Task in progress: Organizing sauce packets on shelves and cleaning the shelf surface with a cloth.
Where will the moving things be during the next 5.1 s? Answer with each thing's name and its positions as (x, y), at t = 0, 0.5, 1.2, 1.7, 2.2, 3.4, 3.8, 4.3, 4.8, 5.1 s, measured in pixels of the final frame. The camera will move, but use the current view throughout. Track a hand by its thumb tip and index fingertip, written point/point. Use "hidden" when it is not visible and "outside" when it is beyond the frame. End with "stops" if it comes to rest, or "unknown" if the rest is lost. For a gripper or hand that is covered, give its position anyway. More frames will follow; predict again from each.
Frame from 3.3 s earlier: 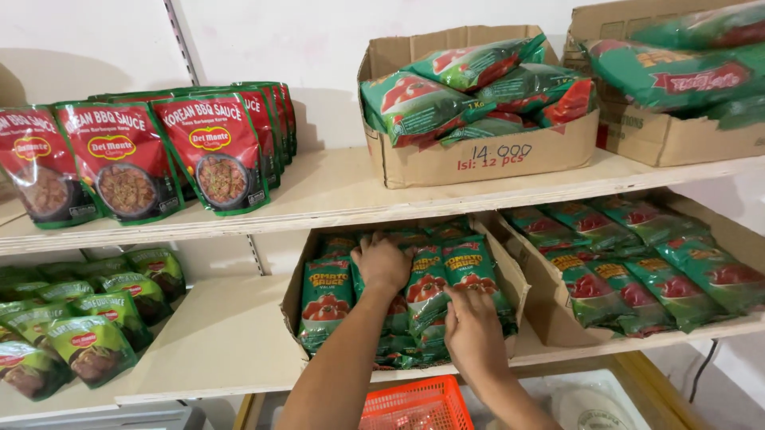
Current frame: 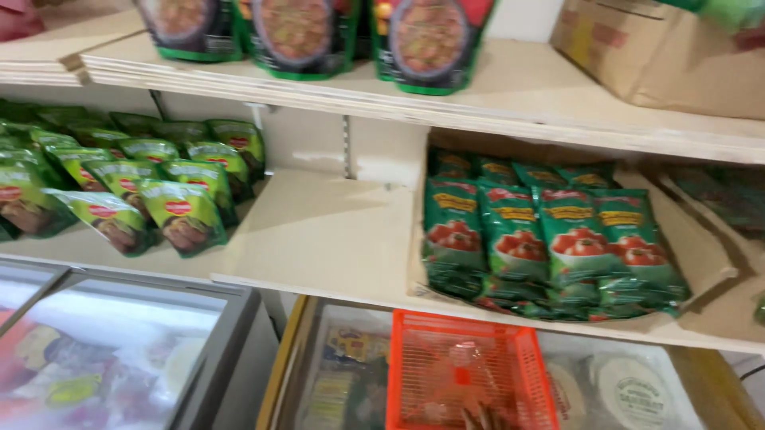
pink cloth: hidden hidden (368, 374) (295, 299) (260, 261) (260, 260) (282, 359) (298, 357) (349, 247) (261, 243)

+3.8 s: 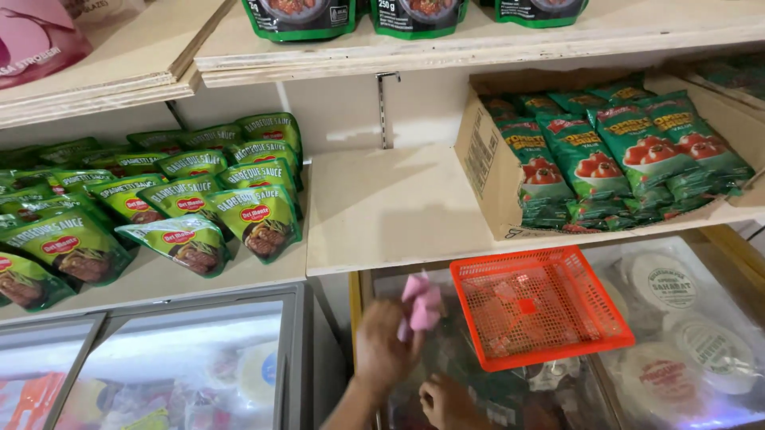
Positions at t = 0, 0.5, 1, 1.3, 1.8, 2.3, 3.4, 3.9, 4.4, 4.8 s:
pink cloth: (421, 302) (425, 301) (428, 201) (355, 214) (427, 213) (378, 204) (433, 153) (311, 199) (446, 129) (405, 164)
left hand: (414, 322)/(409, 316) (412, 332)/(416, 295) (379, 299)/(354, 257) (380, 304)/(357, 264) (338, 296)/(303, 263) (334, 293)/(300, 264) (333, 289)/(301, 263) stops
right hand: (422, 397)/(423, 395) (435, 335)/(436, 323) (418, 213)/(438, 204) (361, 233)/(342, 221) (419, 220)/(439, 213) (372, 221)/(378, 193) (422, 159)/(421, 142) (305, 194)/(295, 192) (419, 160)/(428, 138) (393, 191)/(391, 194)

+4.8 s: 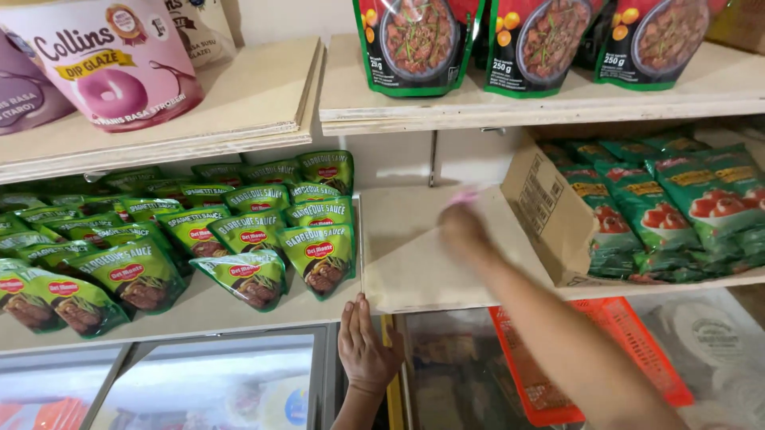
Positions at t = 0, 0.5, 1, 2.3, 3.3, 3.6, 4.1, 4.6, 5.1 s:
pink cloth: (461, 199) (386, 178) (406, 291) (473, 286) (440, 296) (487, 276) (417, 363) (425, 354) (435, 343)
green barbecue sauce pouch: (320, 258) (320, 258) (320, 258) (320, 258) (320, 258) (320, 258) (320, 258) (320, 258) (331, 271)
left hand: (387, 323)/(361, 300) (386, 326)/(363, 302) (390, 321)/(362, 300) (386, 339)/(361, 305) (384, 338)/(354, 309) (391, 339)/(355, 311) (403, 364)/(401, 344) (383, 317)/(372, 320) (320, 248)/(316, 244)
right hand: (449, 227)/(445, 229) (385, 194)/(373, 185) (452, 319)/(421, 298) (493, 304)/(478, 299) (462, 338)/(445, 318) (496, 309)/(480, 274) (411, 357)/(402, 350) unknown

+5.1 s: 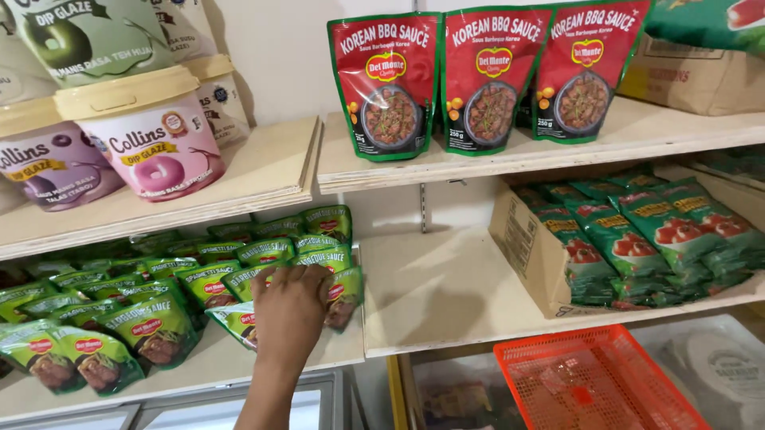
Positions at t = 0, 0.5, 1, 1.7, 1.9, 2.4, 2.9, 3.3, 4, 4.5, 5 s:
pink cloth: (430, 363) (438, 341) (489, 300) (448, 269) (464, 253) (431, 324) (477, 275) (489, 272) (428, 321) (470, 286) (483, 321)
green barbecue sauce pouch: (336, 299) (446, 307) (448, 309) (430, 295) (425, 288) (415, 268) (447, 270) (443, 279) (442, 280) (446, 289) (459, 297)
left hand: (326, 278)/(323, 276) (438, 308)/(440, 304) (450, 329)/(437, 285) (444, 339)/(439, 290) (433, 315)/(434, 292) (393, 283)/(413, 274) (452, 283)/(420, 257) (446, 290)/(448, 287) (433, 302)/(439, 309) (439, 310)/(434, 291) (417, 309)/(444, 312)
right hand: (414, 323)/(418, 316) (432, 352)/(435, 324) (489, 304)/(477, 297) (435, 282)/(431, 246) (480, 267)/(466, 222) (434, 359)/(415, 319) (462, 276)/(455, 250) (493, 286)/(479, 266) (448, 344)/(431, 306) (456, 330)/(455, 300) (486, 346)/(468, 332)

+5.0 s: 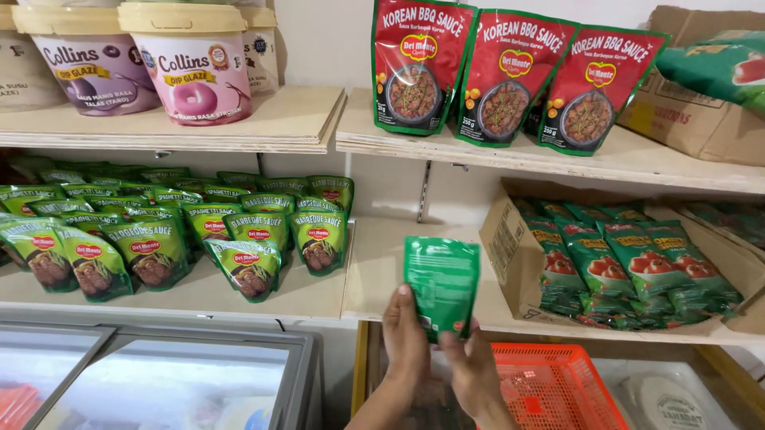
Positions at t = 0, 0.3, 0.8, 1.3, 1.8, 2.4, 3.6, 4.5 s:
pink cloth: (459, 310) (463, 332) (448, 359) (454, 363) (392, 340) (394, 324) (402, 308) (402, 308)
green barbecue sauce pouch: (441, 287) (440, 286) (434, 298) (446, 284) (462, 264) (464, 261) (464, 208) (466, 211)
left hand: (400, 288)/(424, 296) (406, 282)/(429, 276) (419, 288)/(445, 296) (408, 279)/(458, 308) (415, 290)/(404, 287) (411, 302)/(401, 302) stops
right hand: (458, 334)/(443, 321) (455, 319)/(456, 295) (447, 291)/(457, 260) (439, 275)/(451, 238) (423, 268)/(502, 238) (438, 288)/(469, 282) (442, 231)/(466, 222) (440, 233)/(470, 227)

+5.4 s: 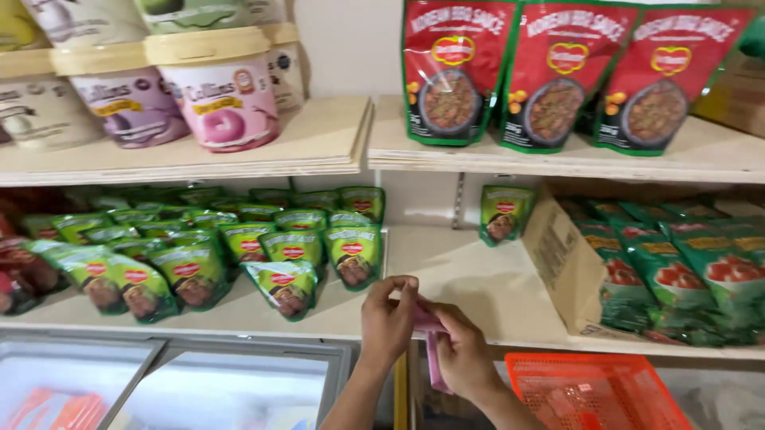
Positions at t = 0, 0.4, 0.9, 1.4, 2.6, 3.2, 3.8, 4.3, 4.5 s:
pink cloth: (433, 337) (434, 349) (434, 347) (437, 304) (457, 285) (483, 312) (471, 271) (450, 249) (440, 267)
green barbecue sauce pouch: (354, 256) (353, 258) (367, 261) (428, 248) (437, 248) (453, 262) (434, 266) (452, 280) (455, 267)
left hand: (412, 286)/(412, 284) (375, 282)/(322, 264) (370, 278)/(353, 276) (414, 272)/(405, 249) (427, 269)/(435, 264) (433, 266)/(455, 268) (456, 277)/(441, 262) (458, 283)/(456, 271) (423, 269)/(446, 270)
right hand: (436, 336)/(423, 303) (437, 337)/(422, 327) (442, 334)/(424, 324) (450, 324)/(441, 286) (464, 302)/(453, 274) (469, 293)/(470, 301) (468, 289)/(462, 267) (464, 278)/(451, 245) (450, 301)/(443, 271)

